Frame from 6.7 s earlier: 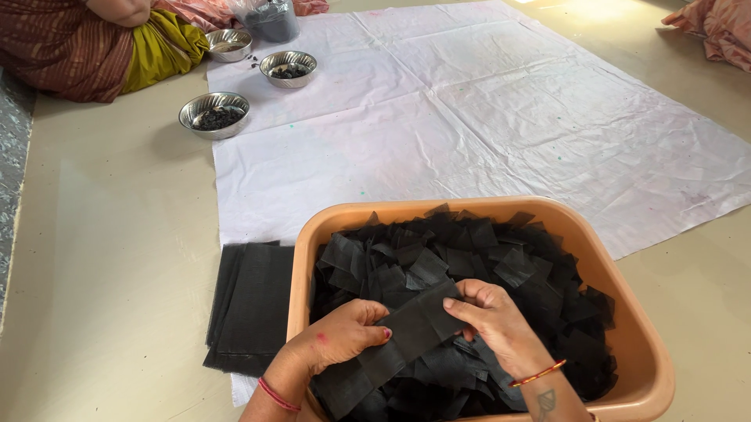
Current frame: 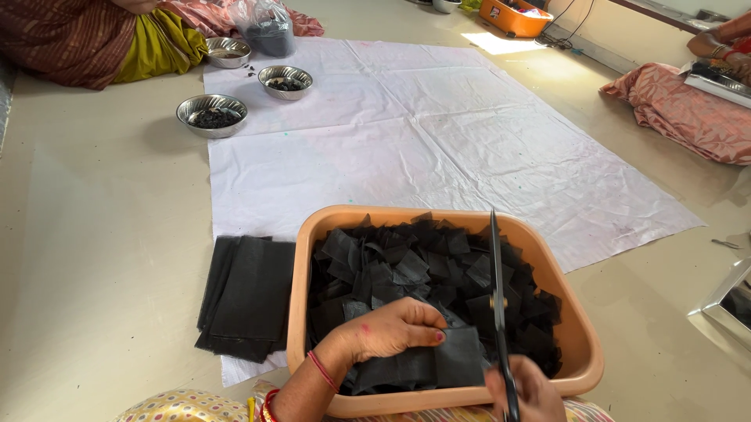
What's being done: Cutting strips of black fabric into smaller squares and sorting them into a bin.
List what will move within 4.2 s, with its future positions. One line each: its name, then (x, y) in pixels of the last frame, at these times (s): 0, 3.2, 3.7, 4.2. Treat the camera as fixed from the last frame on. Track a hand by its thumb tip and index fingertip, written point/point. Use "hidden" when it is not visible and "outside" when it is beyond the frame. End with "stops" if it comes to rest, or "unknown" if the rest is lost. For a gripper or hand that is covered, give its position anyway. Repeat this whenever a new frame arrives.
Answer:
black fabric strip stack: (420, 361) (414, 333) (407, 336) (431, 361)
left hand: (443, 338)/(448, 342) (416, 319)/(417, 318) (418, 319)/(418, 318) (442, 345)/(440, 346)

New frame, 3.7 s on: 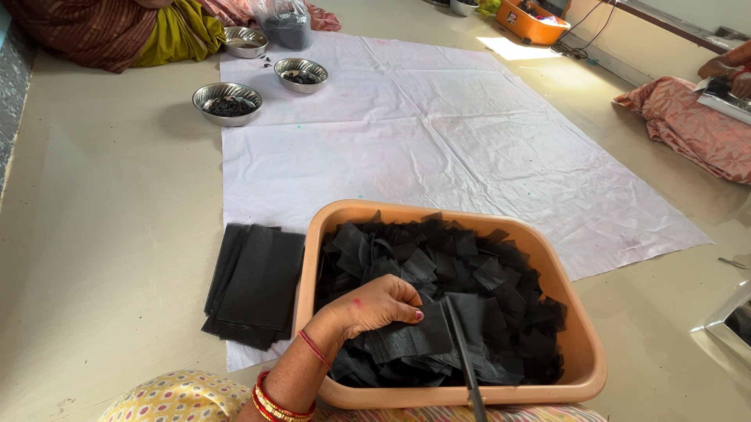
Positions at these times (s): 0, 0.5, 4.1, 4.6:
black fabric strip stack: (411, 334) (434, 359) (437, 303) (411, 290)
left hand: (422, 318)/(422, 317) (446, 345)/(443, 346) (431, 297)/(434, 297) (412, 281)/(412, 283)

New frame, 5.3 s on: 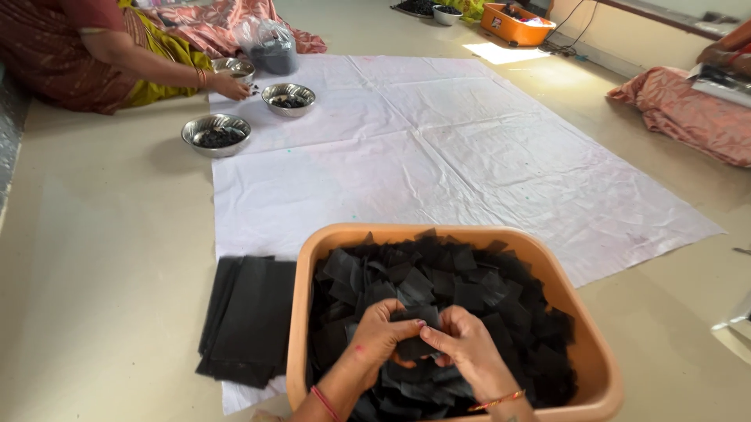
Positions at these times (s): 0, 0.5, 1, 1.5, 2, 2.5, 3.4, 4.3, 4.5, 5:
black fabric strip stack: (417, 331) (411, 319) (405, 321) (404, 321) (396, 318) (404, 318) (397, 325) (405, 327) stops
left hand: (421, 320)/(417, 320) (407, 308)/(407, 309) (411, 313)/(404, 312) (418, 319)/(409, 316) (411, 316)/(403, 306) (418, 318)/(407, 313) (408, 316)/(410, 312) (417, 318)/(415, 315) stops
right hand: (424, 330)/(432, 332) (437, 316)/(429, 317) (425, 322)/(424, 324) (423, 327)/(426, 331) (457, 307)/(450, 313) (450, 308)/(468, 292) (440, 318)/(442, 310) (431, 322)/(427, 320) (445, 317)/(441, 310) (430, 322)/(428, 325)

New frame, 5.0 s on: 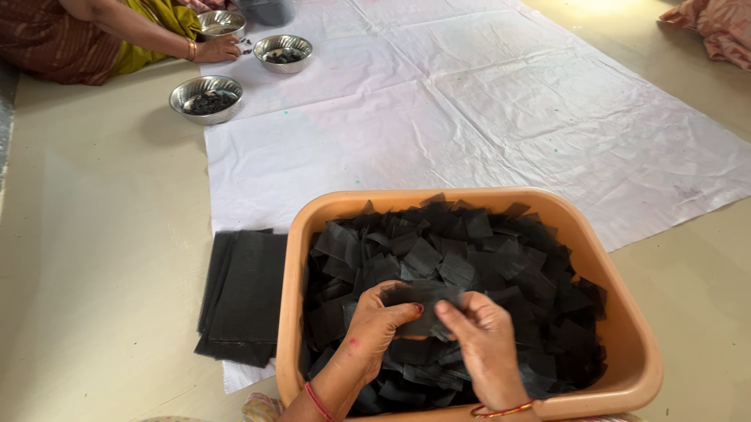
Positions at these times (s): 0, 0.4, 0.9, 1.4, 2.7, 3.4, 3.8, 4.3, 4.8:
black fabric strip stack: (415, 309) (399, 298) (413, 306) (418, 304) (394, 290) hidden hidden hidden hidden
handful of black fabric squares: hidden hidden hidden hidden hidden (465, 288) (454, 298) (444, 303) (419, 304)
left hand: (423, 304)/(422, 296) (421, 300)/(413, 286) (417, 300)/(420, 292) (426, 305)/(423, 292) (386, 272)/(394, 265) (409, 283)/(404, 265) (434, 309)/(430, 299) (415, 293)/(414, 304) (394, 272)/(406, 294)
right hand: (440, 304)/(439, 306) (489, 291)/(498, 269) (484, 288)/(491, 280) (453, 300)/(445, 302) (479, 287)/(513, 261) (463, 290)/(455, 287) (473, 285)/(459, 286) (475, 287)/(472, 291) (517, 273)/(489, 303)

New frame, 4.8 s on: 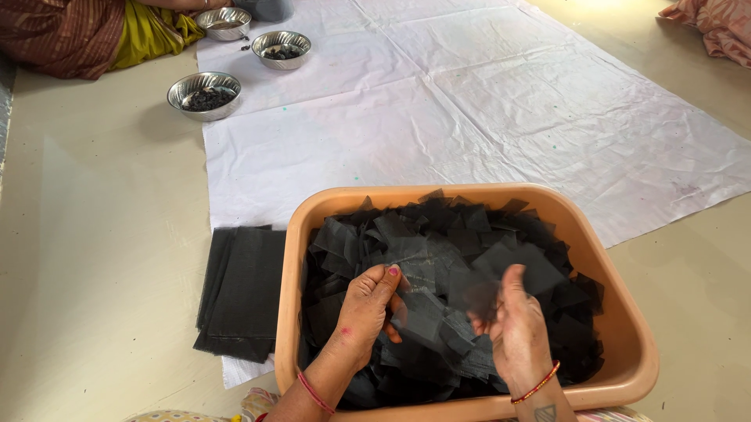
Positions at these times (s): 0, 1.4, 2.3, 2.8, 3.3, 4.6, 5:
handful of black fabric squares: (420, 299) (426, 288) (423, 281) (396, 269) (435, 310) (433, 303) (432, 303)
left hand: (395, 266)/(407, 288) (417, 283)/(422, 292) (416, 285)/(411, 300) (396, 268)/(402, 268) (391, 269)/(394, 268) (418, 296)/(421, 283) (420, 292)/(419, 279)
right hand: (519, 269)/(490, 298) (447, 296)/(443, 296) (488, 274)/(494, 260) (482, 278)/(491, 264) (457, 319)/(458, 299) (448, 297)/(452, 278) (456, 290)/(448, 283)

